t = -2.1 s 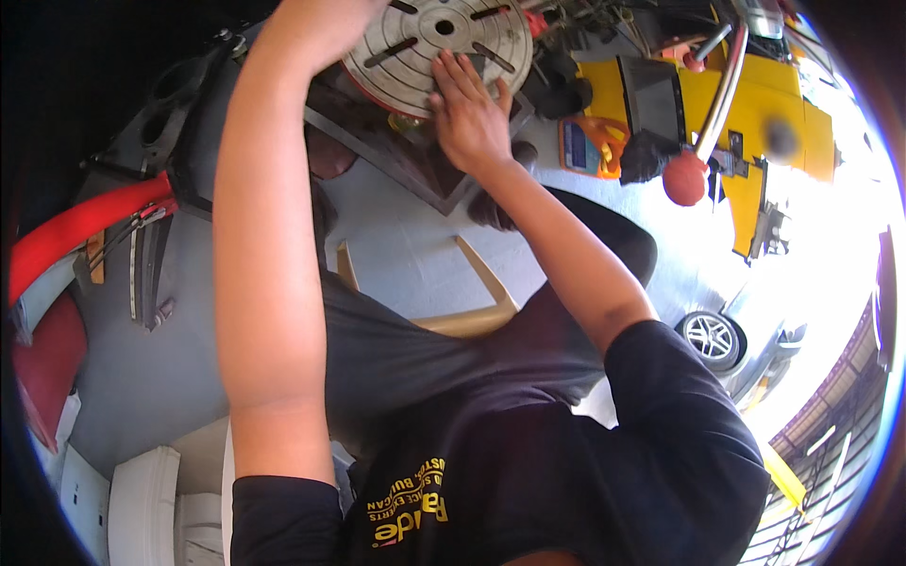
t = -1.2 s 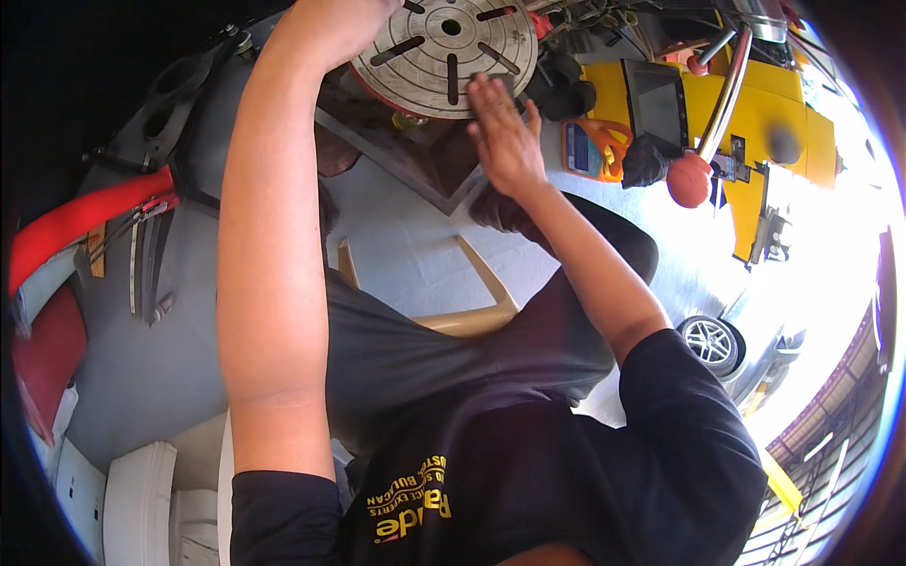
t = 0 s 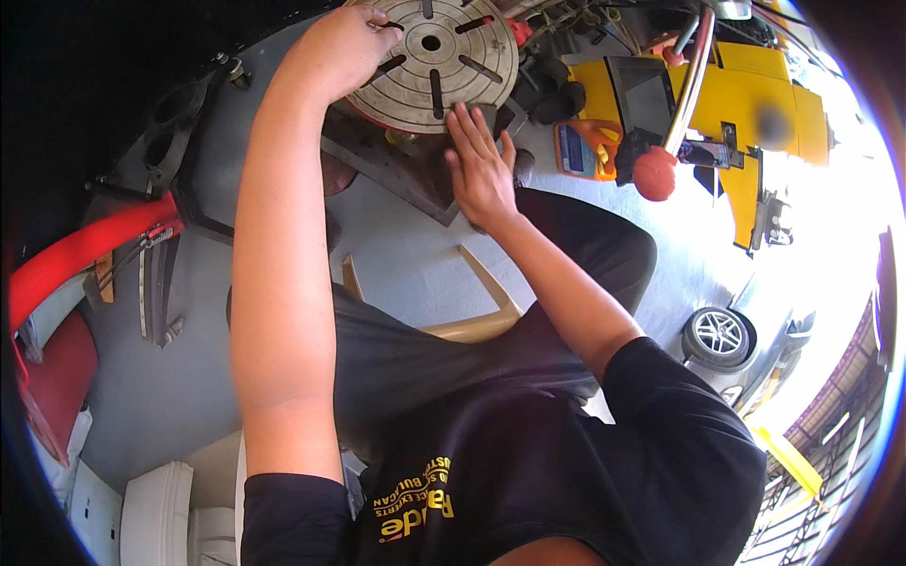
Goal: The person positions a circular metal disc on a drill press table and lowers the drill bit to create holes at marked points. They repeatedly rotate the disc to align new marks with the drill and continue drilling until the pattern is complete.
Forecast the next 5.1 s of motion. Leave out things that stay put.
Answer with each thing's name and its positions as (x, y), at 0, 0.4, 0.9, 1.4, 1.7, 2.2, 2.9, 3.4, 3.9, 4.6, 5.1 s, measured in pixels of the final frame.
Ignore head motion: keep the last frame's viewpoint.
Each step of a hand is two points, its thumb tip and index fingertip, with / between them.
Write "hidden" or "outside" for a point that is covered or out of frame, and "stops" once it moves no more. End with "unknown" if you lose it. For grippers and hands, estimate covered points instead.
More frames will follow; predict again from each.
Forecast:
dark sandpaper piece: (477, 120) (510, 58) (513, 66) (502, 36) (502, 40) (461, 39) outside (370, 17) outside (424, 30) (500, 38)
left hand: (396, 30)/(386, 32) (393, 24)/(378, 27) (404, 20)/(391, 23) (426, 53)/(420, 46) (419, 33)/(410, 35) (399, 49)/(385, 33) (417, 43)/(401, 25) (380, 63)/(362, 46) (361, 31)/(351, 25) (368, 39)/(353, 29) (381, 35)/(374, 41)
right hand: (453, 153)/(450, 114) (491, 74)/(500, 45) (497, 86)/(503, 54) (475, 52)/(481, 22) (470, 55)/(482, 24) (445, 67)/(439, 32) outside (360, 63)/(351, 26) (391, 24)/outside (414, 61)/(400, 29) (472, 60)/(475, 30)

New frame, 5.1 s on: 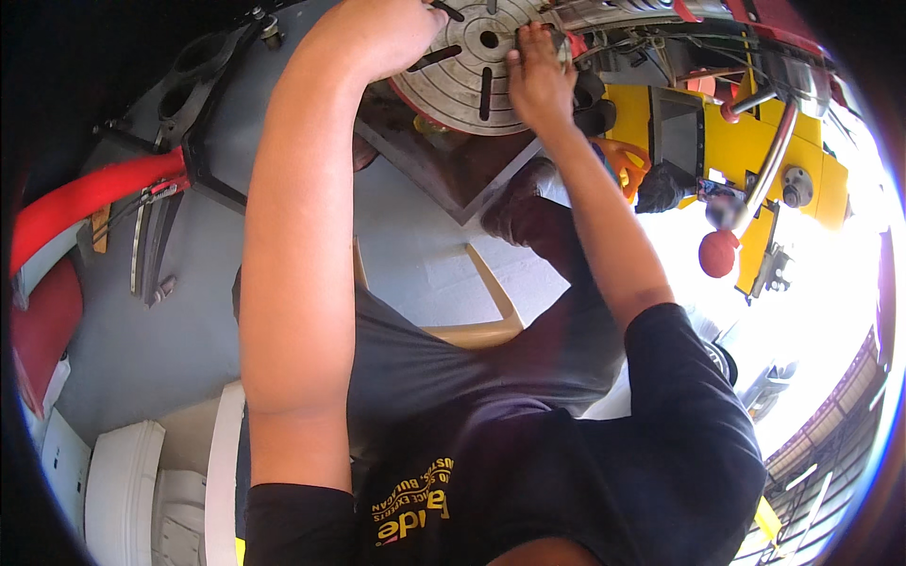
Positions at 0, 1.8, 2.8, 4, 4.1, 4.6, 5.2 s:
dark sandpaper piece: (546, 44) (429, 2) (455, 1) (532, 9) (536, 17) (559, 59) (559, 91)
left hand: (435, 19)/(424, 23) outside outside outside outside outside (443, 9)/(434, 12)
right hand: (513, 61)/(521, 30) (418, 21)/outside (454, 28)/(436, 3) (515, 24)/outside (506, 4)/outside (540, 84)/(544, 52) (540, 118)/(547, 86)

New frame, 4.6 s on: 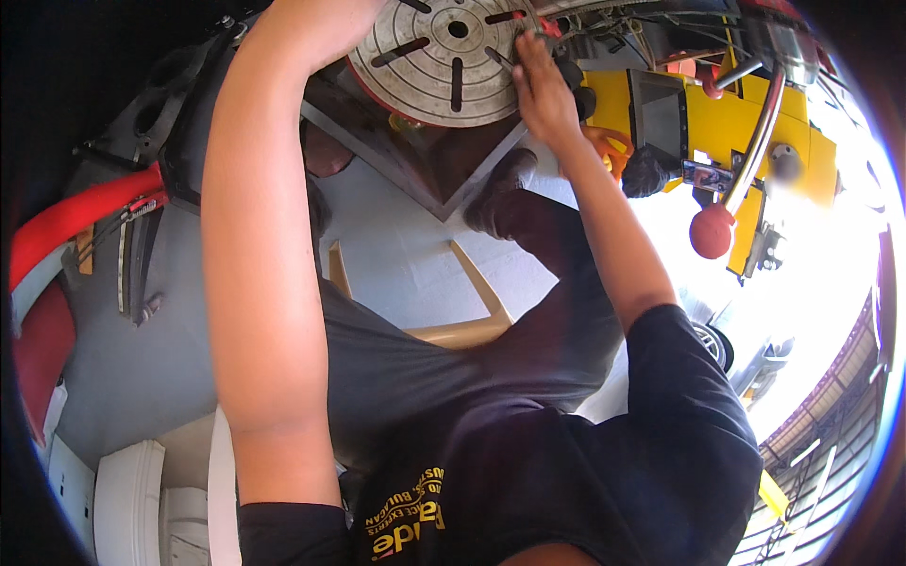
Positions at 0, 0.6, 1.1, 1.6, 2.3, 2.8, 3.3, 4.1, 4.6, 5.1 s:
dark sandpaper piece: (532, 45) (534, 79) (516, 90) (471, 121) (472, 120) (424, 109) (417, 94) (425, 95) (370, 46) (461, 28)
left hand: outside (405, 0)/(397, 4) (411, 8)/(394, 10) (407, 16)/(394, 16) (392, 7)/(383, 11) (416, 10)/(403, 14) outside outside outside outside
right hand: (514, 72)/(517, 39) (515, 107)/(521, 74) (498, 120)/(505, 81) (448, 164)/(447, 120) (440, 157)/(450, 112) (410, 155)/(413, 107) (394, 138)/(390, 89) (422, 138)/(402, 100) (370, 80)/(345, 45) (446, 57)/(442, 18)

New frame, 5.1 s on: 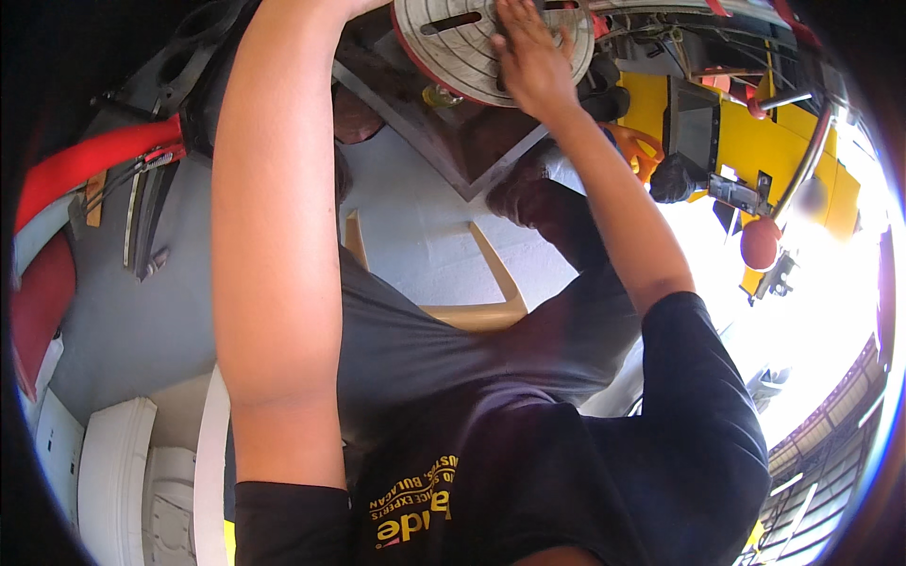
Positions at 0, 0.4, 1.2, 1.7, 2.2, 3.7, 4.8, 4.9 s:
dark sandpaper piece: (515, 11) (486, 27) (574, 79) (563, 20) (552, 10) (461, 9) (527, 48) (496, 37)
right hand: (496, 38)/outside (468, 60)/(467, 19) (541, 100)/(557, 64) (532, 30)/(550, 1) (519, 19)/outside (438, 44)/(442, 3) (506, 62)/(517, 24) (470, 54)/(477, 17)

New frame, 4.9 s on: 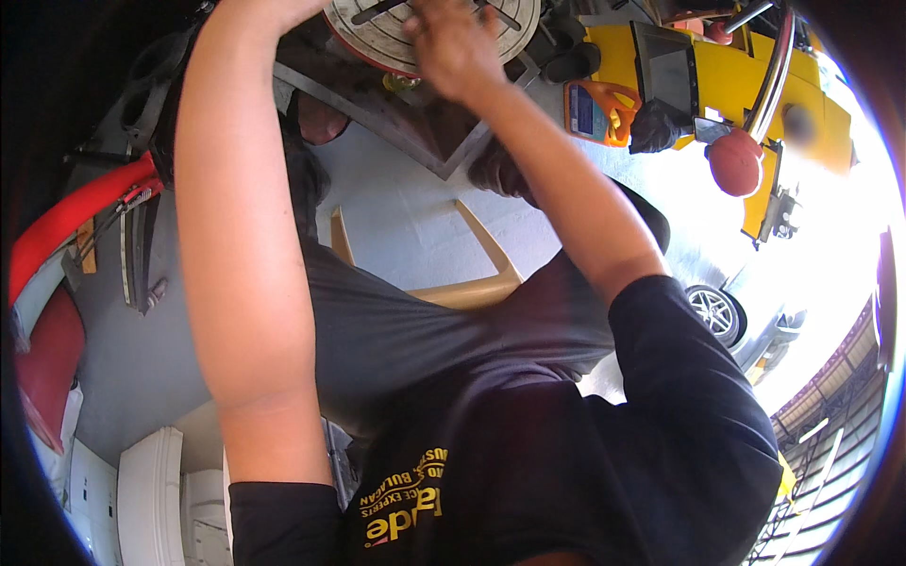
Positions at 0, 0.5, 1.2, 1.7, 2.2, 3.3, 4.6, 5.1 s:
dark sandpaper piece: (439, 8) (465, 45) (487, 1) outside (460, 51) outside outside outside
thin metal strip: hidden hidden hidden hidden (388, 35) (503, 70) (505, 88) (515, 83)
left hand: outside outside outside outside (430, 34)/(396, 8) (411, 36)/outside outside outside
right hand: (415, 31)/outside (443, 88)/(448, 42) (463, 30)/outside (363, 3)/outside (512, 28)/(475, 31) (512, 87)/(495, 73) (524, 110)/(499, 99) (531, 103)/(504, 93)

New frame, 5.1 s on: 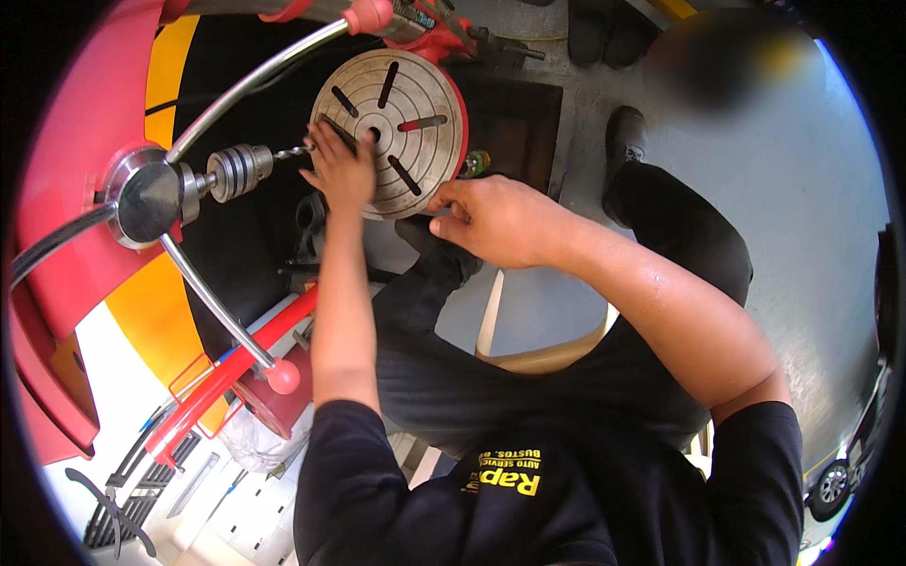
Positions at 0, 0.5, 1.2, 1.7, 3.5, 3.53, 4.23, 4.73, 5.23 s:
dark sandpaper piece: (334, 137) (376, 142) (409, 153) (341, 137) (408, 187) (405, 188) (360, 133) (328, 104) (392, 94)
thin metal strip: (432, 212) (440, 207) (422, 133) hidden hidden hidden hidden hidden hidden
left hand: (371, 131)/(319, 125) (417, 151)/(361, 129) (460, 176)/(403, 139) (386, 134)/(332, 120) (384, 188)/(388, 177) (382, 185)/(384, 174) (379, 137)/(345, 121) (348, 91)/(311, 98) (417, 102)/(386, 73)
right hand: (439, 229)/(445, 214) (446, 222)/(454, 210) (416, 148)/(421, 132) (424, 150)/(409, 123) (431, 167)/(437, 155) (432, 164)/(439, 154) (441, 154)/(441, 142) (433, 149)/(429, 133) (443, 152)/(440, 139)

